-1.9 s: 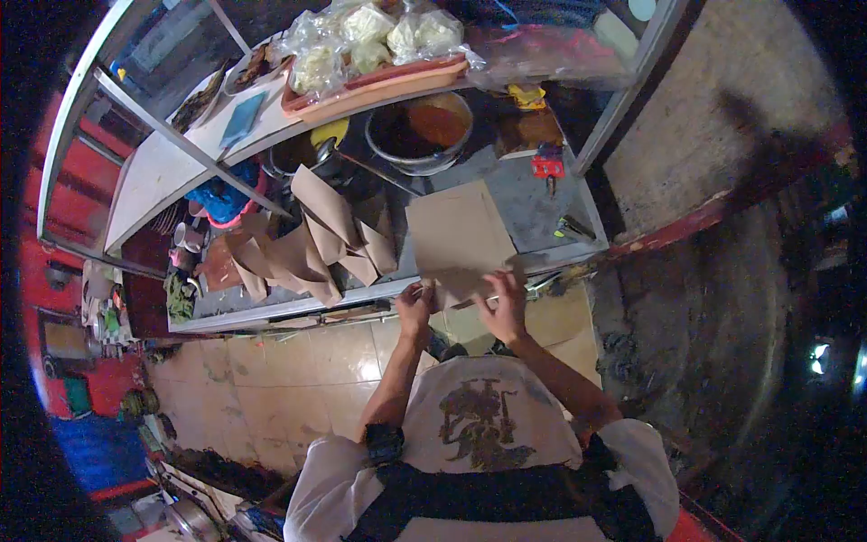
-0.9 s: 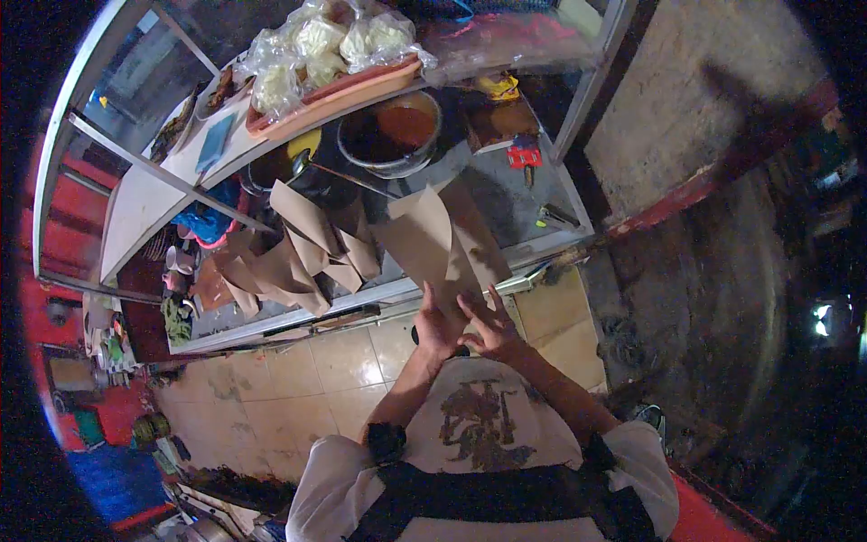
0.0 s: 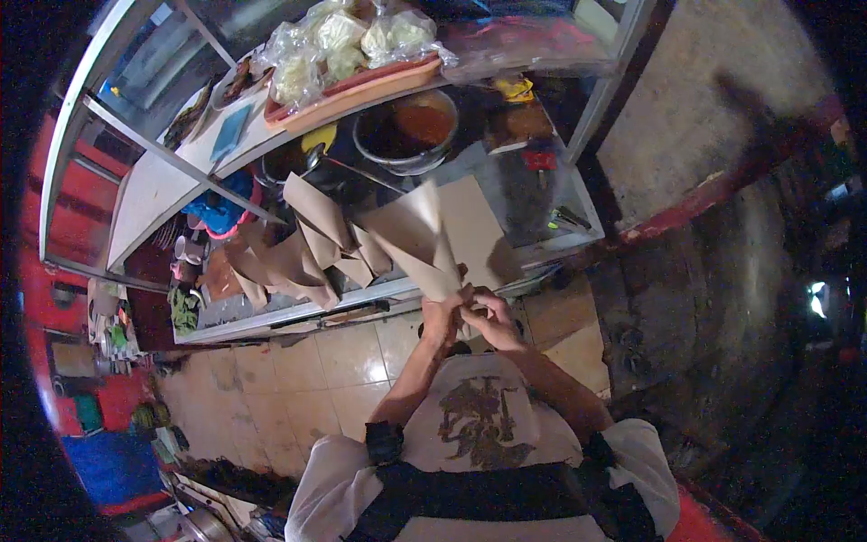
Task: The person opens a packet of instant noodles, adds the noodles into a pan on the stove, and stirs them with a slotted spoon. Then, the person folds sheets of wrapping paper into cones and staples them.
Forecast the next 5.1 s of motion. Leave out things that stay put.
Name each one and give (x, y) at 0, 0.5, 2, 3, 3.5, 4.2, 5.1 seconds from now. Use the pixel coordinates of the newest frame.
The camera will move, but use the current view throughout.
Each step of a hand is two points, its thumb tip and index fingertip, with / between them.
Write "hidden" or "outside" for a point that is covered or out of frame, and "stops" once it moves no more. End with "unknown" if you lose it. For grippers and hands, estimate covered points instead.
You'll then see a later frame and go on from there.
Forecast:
small green and metal stapler: (570, 220) (570, 220) (540, 218) (555, 218) stops
brown wrapping paper cone: (419, 244) (439, 241) (287, 233) (296, 240) stops
brown wrapping paper cone: hidden hidden hidden hidden hidden (467, 246) (395, 255)
left hand: (466, 289)/(460, 274) (472, 301)/(470, 300) (321, 260)/(315, 255) (432, 277)/(455, 277) (430, 286)/(437, 279) (458, 291)/(471, 287) (453, 277)/(448, 268)
right hand: (468, 307)/(466, 300) (484, 294)/(493, 277) (531, 218)/(546, 203) (459, 289)/(466, 289) (454, 293)/(463, 289) (518, 288)/(521, 289) (483, 294)/(480, 290)

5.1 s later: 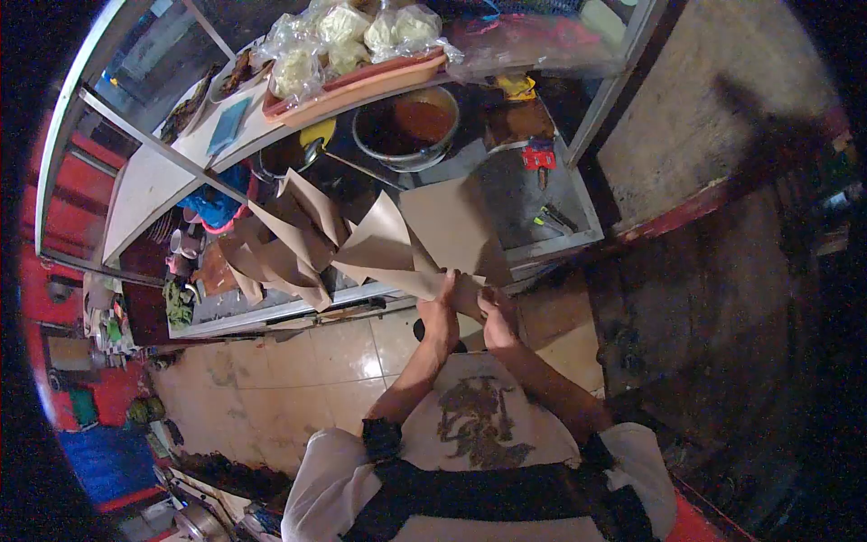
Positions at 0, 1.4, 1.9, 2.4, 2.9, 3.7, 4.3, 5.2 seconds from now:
small green and metal stapler: (557, 220) (476, 266) (492, 243) (561, 216) stops
brown wrapping paper cone: (393, 253) (374, 267) (307, 282) (262, 240) (260, 229) stops
brown wrapping paper cone: hidden hidden hidden hidden hidden hidden (465, 238) (413, 249)
left hand: (452, 277)/(447, 268) (438, 289)/(441, 292) (360, 301)/(349, 296) (295, 271)/(283, 266) (426, 283)/(440, 283) (434, 295)/(436, 296) (458, 293)/(461, 286) (460, 282)/(459, 274)
right hand: (481, 294)/(478, 289) (478, 272)/(480, 256) (481, 252)/(488, 238) (459, 293)/(454, 277) (446, 288)/(455, 286) (460, 301)/(461, 296) (517, 275)/(521, 281) (486, 301)/(483, 292)

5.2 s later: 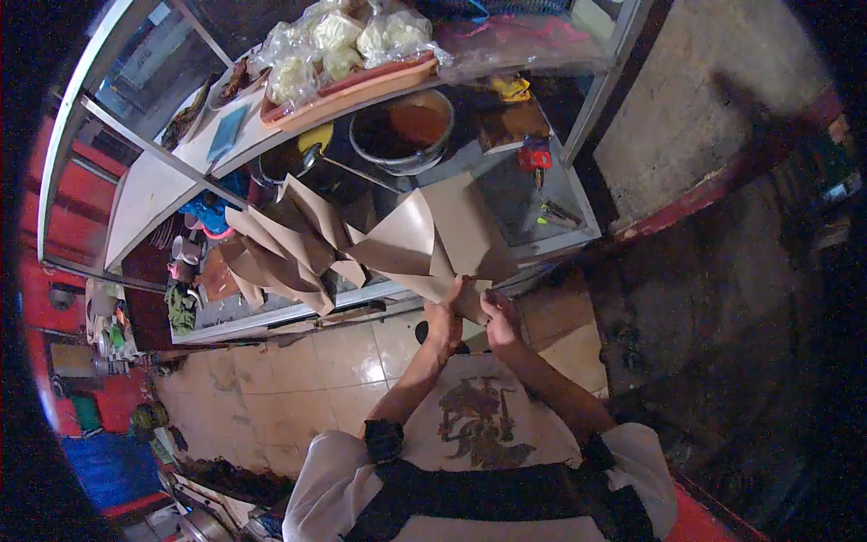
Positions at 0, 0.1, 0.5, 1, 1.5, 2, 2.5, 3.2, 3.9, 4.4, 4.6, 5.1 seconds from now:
small green and metal stapler: (559, 214) (559, 214) (559, 214) (559, 214) (540, 212) (454, 315) (458, 279) (463, 235) stops
brown wrapping paper cone: (297, 240) (297, 240) (297, 240) (297, 240) (297, 240) (297, 240) (297, 240) (263, 288) hidden hidden hidden hidden
brown wrapping paper cone: (263, 237) (263, 237) (263, 237) (263, 237) (263, 237) (263, 237) (263, 237) (263, 237) (263, 237) (252, 226) (243, 217) (279, 325)
brown wrapping paper cone: (410, 251) (413, 250) (446, 242) (422, 279) (371, 331) (376, 311) (378, 410) (285, 349) (306, 344) (283, 356) stops
brown wrapping paper cone: (318, 213) (318, 213) (318, 213) (318, 213) (318, 213) (318, 213) (318, 213) (318, 213) (297, 243) hidden hidden hidden
left hand: (457, 281)/(456, 274) (460, 282)/(456, 270) (475, 292)/(474, 286) (475, 313)/(472, 316) (441, 335)/(443, 335) (433, 330)/(432, 325) (368, 416)/(379, 391) (318, 371)/(317, 357) (335, 371)/(327, 347) (321, 383)/(309, 362) (322, 380)/(309, 360) (323, 370)/(305, 350)
right hand: (483, 301)/(480, 292) (480, 299)/(474, 292) (476, 311)/(475, 309) (497, 295)/(501, 271) (534, 221)/(539, 206) (440, 318)/(436, 309) (388, 245)/(380, 220) (268, 329)/(272, 328) (280, 285)/(284, 282) (237, 242)/(228, 212) (229, 250)/(234, 239) (256, 331)/(264, 326)

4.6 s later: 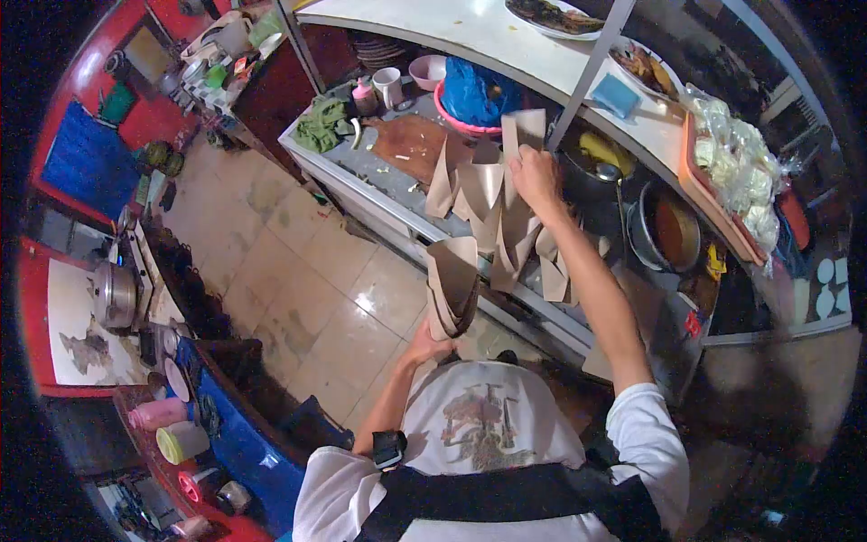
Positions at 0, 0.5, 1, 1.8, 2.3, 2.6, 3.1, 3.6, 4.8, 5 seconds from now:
brown wrapping paper cone: (522, 146) (465, 263) hidden hidden hidden hidden hidden hidden hidden hidden
brown wrapping paper cone: (451, 298) (457, 306) (436, 320) (425, 311) (400, 307) (397, 303) (382, 156) (386, 149) stops
brown wrapping paper cone: (512, 244) (512, 244) (516, 221) hidden hidden hidden hidden hidden hidden hidden
brown wrapping paper cone: (480, 192) (480, 192) (480, 192) (446, 231) hidden hidden hidden hidden hidden hidden
brown wrapping paper cone: (443, 183) (443, 183) (443, 183) (443, 183) (441, 190) (426, 167) (486, 200) (466, 206) (454, 273) (462, 280)
brown wrapping paper cone: hidden (548, 222) (548, 222) (548, 222) (548, 222) (548, 222) (548, 222) (548, 222) (549, 225) (523, 224)
left hand: (459, 346)/(453, 315) (473, 341)/(463, 305) (440, 355)/(434, 330) (427, 348)/(422, 318) (402, 348)/(395, 320) (397, 344)/(388, 321) (372, 183)/(370, 174) (410, 214)/(400, 186) (439, 315)/(446, 297) (448, 320)/(453, 301)
right hand: (508, 165)/(520, 162) (479, 267)/(487, 268) (489, 251)/(496, 252) (444, 255)/(445, 256) (435, 167)/(441, 164) (430, 162)/(431, 161) (487, 205)/(494, 204) (460, 218)/(464, 217) (543, 202)/(557, 204) (519, 223)/(523, 229)

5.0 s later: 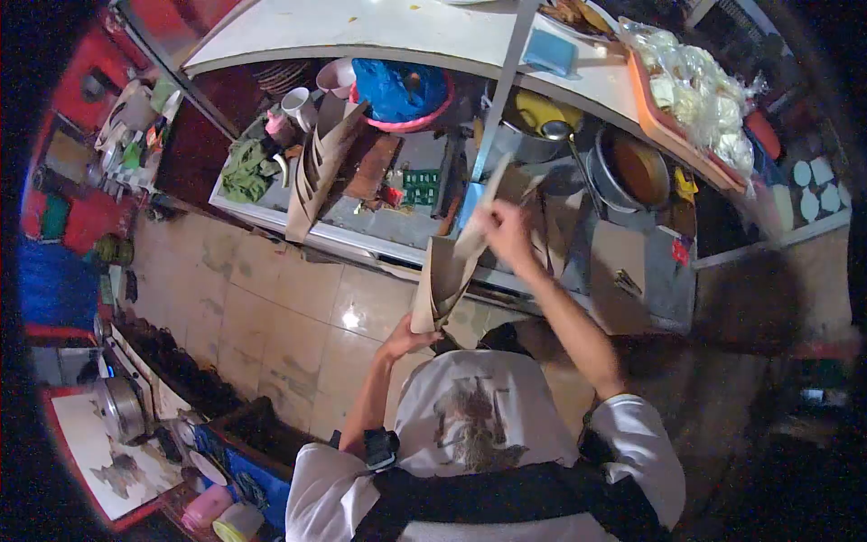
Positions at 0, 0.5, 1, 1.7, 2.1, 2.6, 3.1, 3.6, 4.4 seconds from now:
small green and metal stapler: (627, 283) (627, 283) (627, 283) (627, 283) (627, 283) (627, 283) (630, 286) (665, 299) (665, 299)
stack of flat brown paper sheets: (619, 276) (619, 276) (619, 276) (619, 276) (619, 276) (619, 276) (619, 276) (658, 296) (703, 289)
brown wrapping paper cone: (439, 289) (447, 295) (441, 305) (441, 302) (436, 306) (398, 193) stops
brown wrapping paper cone: (538, 237) (534, 231) (486, 215) hidden hidden hidden hidden hidden hidden
brown wrapping paper cone: (562, 228) (562, 228) (562, 228) (556, 235) (483, 247) hidden hidden hidden hidden
left hand: (439, 336)/(437, 314) (442, 346)/(442, 323) (443, 349)/(440, 329) (438, 352)/(430, 324) (438, 356)/(434, 328) (391, 231)/(382, 216) (421, 247)/(409, 237) (595, 327)/(591, 329) (604, 311)/(597, 312)
right hand: (480, 218)/(486, 223) (504, 229)/(515, 222) (483, 256)/(483, 260) (524, 231)/(537, 219) (475, 277)/(472, 276) (555, 299)/(562, 287) (636, 302)/(649, 288) (651, 319)/(659, 309) (614, 320)/(614, 320)

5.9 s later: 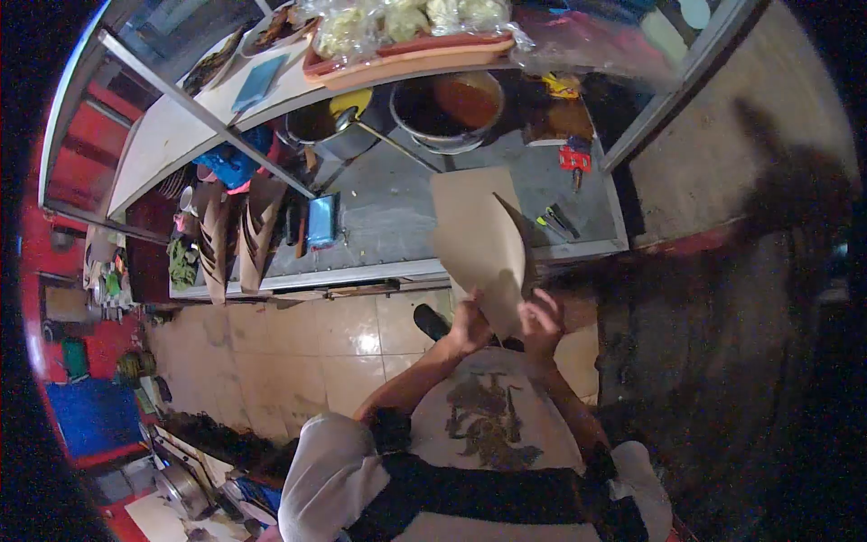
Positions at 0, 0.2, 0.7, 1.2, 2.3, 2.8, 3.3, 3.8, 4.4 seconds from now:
small green and metal stapler: (557, 221) (557, 221) (557, 221) (557, 221) (550, 217) (481, 270) (567, 226) stops
brown wrapping paper cone: (484, 260) (488, 253) (440, 238) (435, 227) (390, 241) (405, 243) (377, 222) stops
left hand: (479, 288)/(503, 284) (468, 276)/(500, 276) (483, 270)/(484, 258) (477, 270)/(475, 256) (457, 274)/(450, 282) (464, 279)/(461, 280) (400, 268)/(380, 259) (460, 275)/(468, 272) (456, 267)/(461, 268)
right hand: (529, 308)/(534, 302) (505, 325)/(501, 303) (505, 288)/(508, 279) (476, 300)/(480, 286) (536, 221)/(553, 209) (467, 278)/(474, 261) (512, 264)/(515, 244) (480, 273)/(485, 272) (476, 282)/(477, 275)

